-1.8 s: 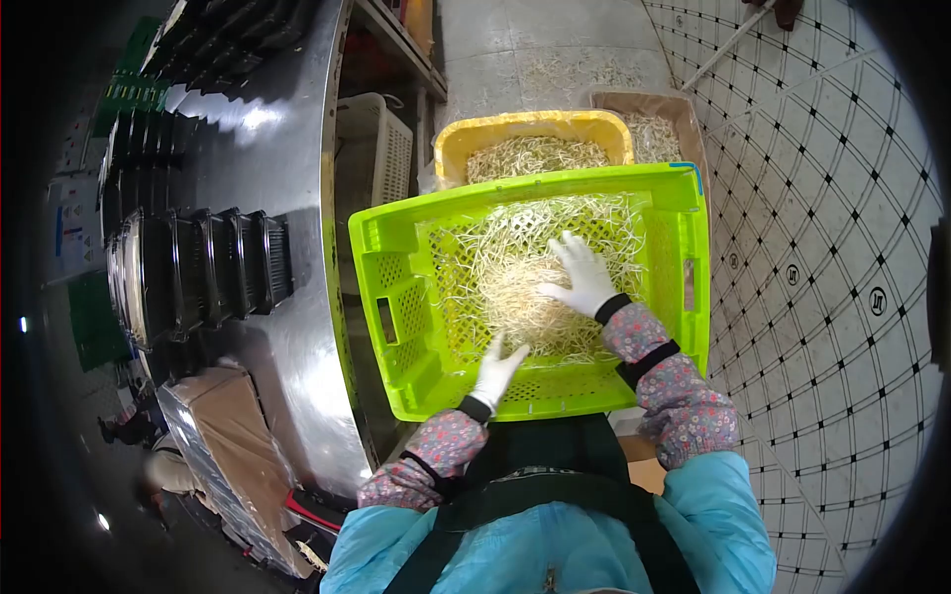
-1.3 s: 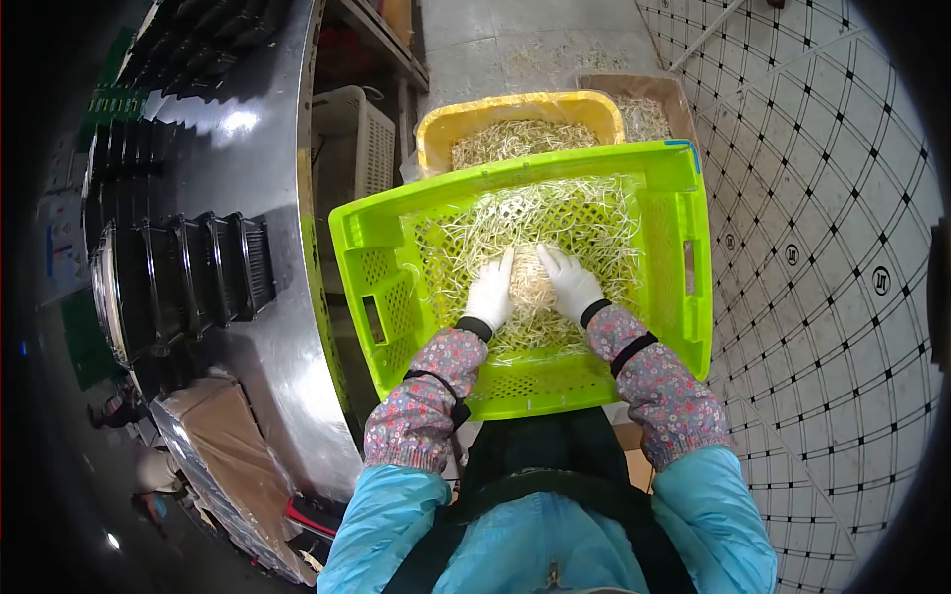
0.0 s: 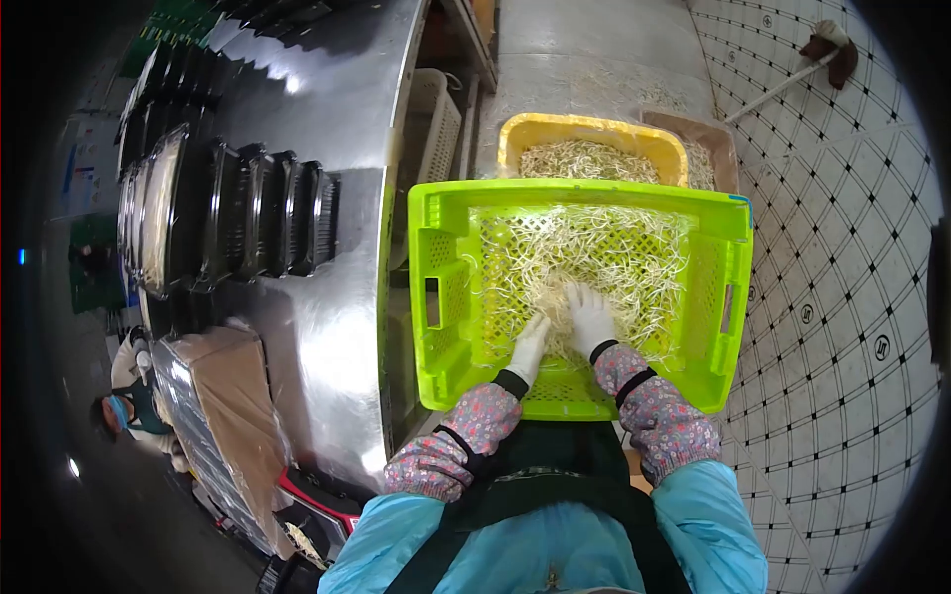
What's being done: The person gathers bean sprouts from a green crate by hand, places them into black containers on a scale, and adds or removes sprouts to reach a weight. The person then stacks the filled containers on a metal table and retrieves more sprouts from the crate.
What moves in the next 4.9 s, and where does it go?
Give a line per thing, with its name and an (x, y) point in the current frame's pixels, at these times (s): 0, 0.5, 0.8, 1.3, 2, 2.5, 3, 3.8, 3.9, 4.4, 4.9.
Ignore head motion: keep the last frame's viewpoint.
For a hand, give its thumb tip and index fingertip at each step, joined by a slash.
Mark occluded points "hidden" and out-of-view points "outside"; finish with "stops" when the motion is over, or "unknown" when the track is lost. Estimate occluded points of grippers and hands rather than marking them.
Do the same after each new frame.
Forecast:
handful of bean sprouts: (562, 304) (592, 287) (592, 272) (590, 283) (545, 222) hidden hidden (247, 355) (261, 379) (314, 415) (314, 429)
left hand: (541, 320)/(541, 313) (509, 360)/(512, 343) (463, 404)/(462, 383) (480, 497)/(474, 477) (412, 593)/(409, 590) unknown
right hand: (567, 331)/(575, 282) (589, 291)/(579, 271) (587, 315)/(594, 260) (619, 327)/(605, 278) (546, 261)/(529, 219) unknown

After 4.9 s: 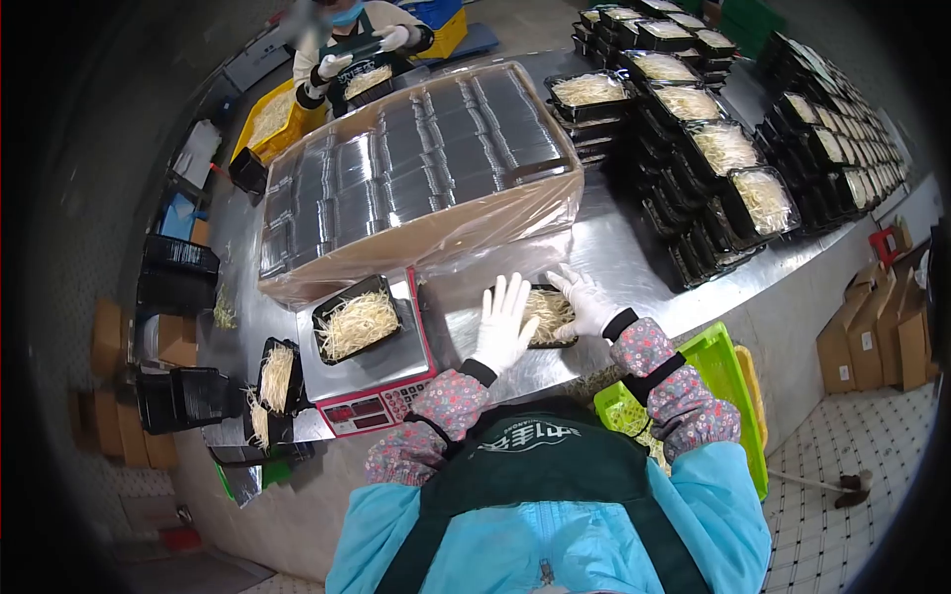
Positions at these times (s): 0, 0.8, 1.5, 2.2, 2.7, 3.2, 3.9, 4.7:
handful of bean sprouts: (545, 315) (543, 317) (531, 309) (535, 270) (532, 269) (534, 258) stops
black plastic container: (541, 316) (534, 318) (531, 310) (535, 271) (529, 274) (529, 260) stops
black container of bean sprouts: (259, 420) (259, 420) (259, 420) (259, 420) (257, 417) (263, 417) (237, 386) (523, 278)
left hand: (533, 321)/(524, 285) (543, 335)/(524, 289) (532, 334)/(530, 296) (461, 330)/(442, 292) (264, 439)/(254, 450) (266, 448)/(260, 449) (237, 422)/(232, 418) (473, 304)/(469, 293)
right hand: (563, 334)/(551, 274) (569, 291)/(569, 285) (519, 325)/(540, 291) (560, 284)/(562, 261) (499, 305)/(500, 283) (469, 338)/(466, 324) (474, 334)/(475, 326) (598, 267)/(591, 273)

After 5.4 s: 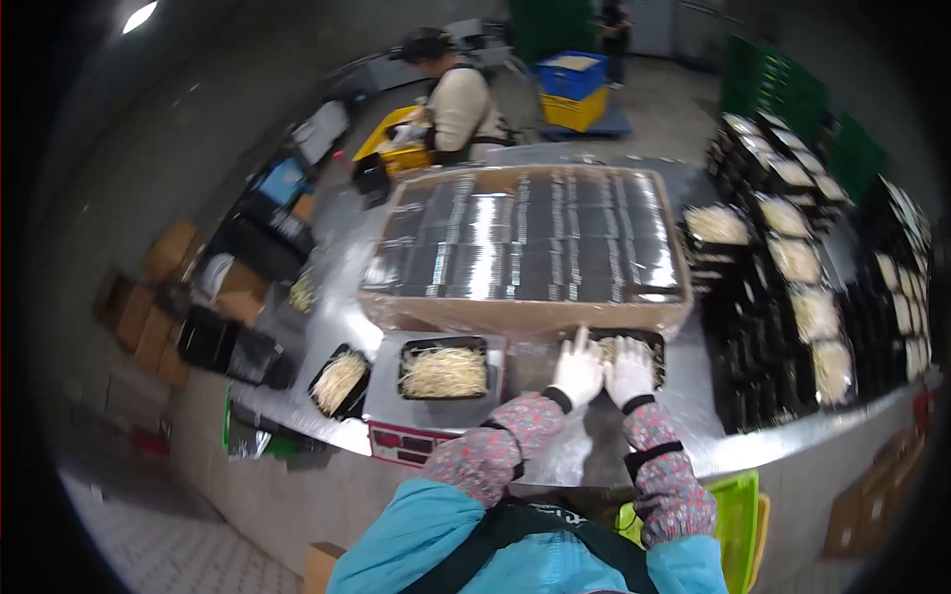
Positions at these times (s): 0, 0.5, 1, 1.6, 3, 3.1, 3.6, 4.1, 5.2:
black container of bean sprouts: (621, 358) (613, 368) (572, 372) (572, 372) (572, 372) (572, 372) hidden hidden hidden
stacked black containers of bean sprouts: (340, 382) (340, 382) (340, 382) (336, 405) (284, 391) (283, 371) (624, 358) (631, 349) (631, 350)
left hand: (602, 367)/(599, 348) (530, 420)/(538, 380) (309, 402)/(305, 405) (318, 421)/(312, 409) (250, 402)/(260, 387) (242, 383)/(253, 362) (570, 339)/(577, 312) (590, 320)/(592, 310) (336, 436)/(297, 430)
right hand: (607, 365)/(623, 337) (644, 355)/(648, 333) (527, 355)/(529, 337) (331, 383)/(339, 358) (298, 368)/(318, 354) (304, 352)/(330, 327) (679, 334)/(670, 337) (671, 320)/(680, 318) (651, 350)/(670, 316)

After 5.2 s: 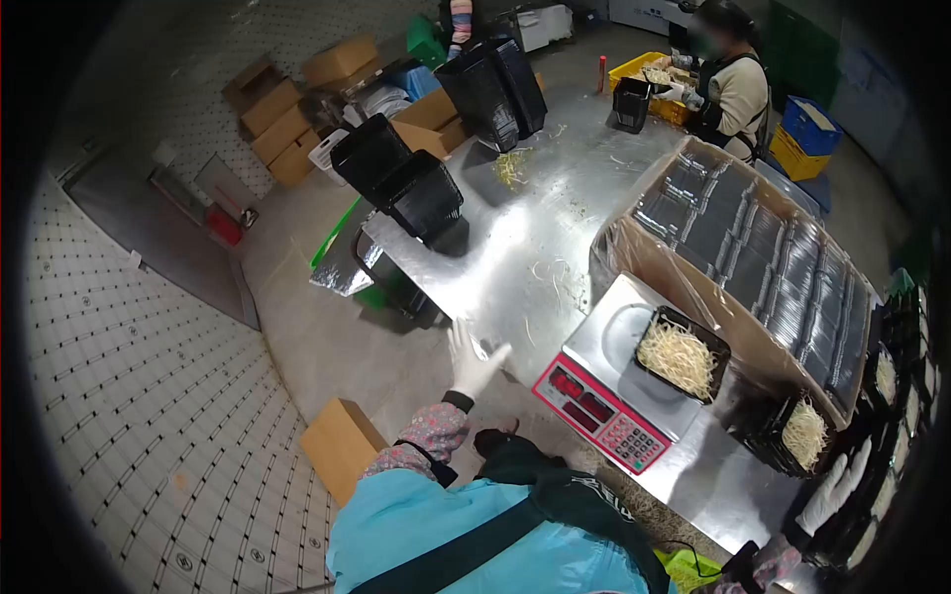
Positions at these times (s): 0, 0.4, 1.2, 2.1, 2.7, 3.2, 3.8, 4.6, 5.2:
green plastic crate: (687, 572) (687, 572) (687, 572) (687, 572) (687, 572) outside outside outside outside
bean sprout scraps: (556, 287) (552, 292) (545, 302) (517, 347) (566, 582) hidden hidden hidden hidden
left hand: (506, 350)/(459, 319) (581, 290)/(574, 241) (553, 305)/(571, 289) (514, 366)/(536, 333) (545, 576)/(575, 581) outside/(679, 591) outside outside/(723, 593) outside/(720, 593)
right hand: (848, 458)/(869, 442) (694, 462)/(716, 446) (535, 324)/(568, 315) (527, 413)/(512, 407) (583, 558)/(578, 550) outside outside outside outside

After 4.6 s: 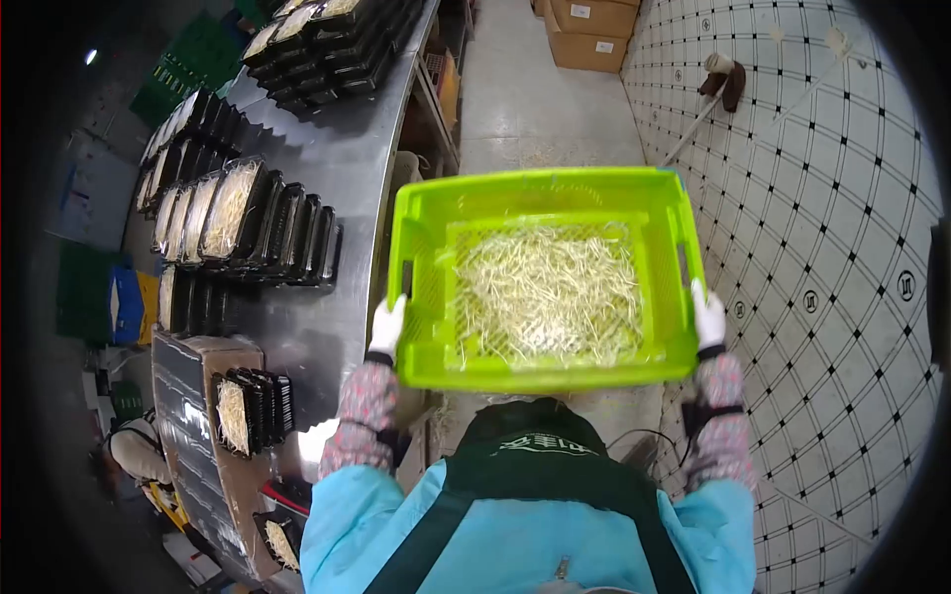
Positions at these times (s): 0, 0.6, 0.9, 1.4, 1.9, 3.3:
green plastic crate: (547, 282) (560, 285) (536, 325) (529, 322) stops
handful of bean sprouts: hidden hidden (533, 328) (526, 335) (503, 327) (501, 343)
left hand: (410, 297)/(413, 302) (419, 301)/(416, 303) (415, 346)/(405, 342) (473, 325)/(444, 317) (492, 349)/(478, 314) (504, 349)/(495, 348)
right hand: (701, 286)/(696, 298) (713, 280)/(699, 300) (671, 327)/(667, 334) (577, 308)/(606, 305) (519, 308)/(526, 283) (507, 351)/(494, 327)

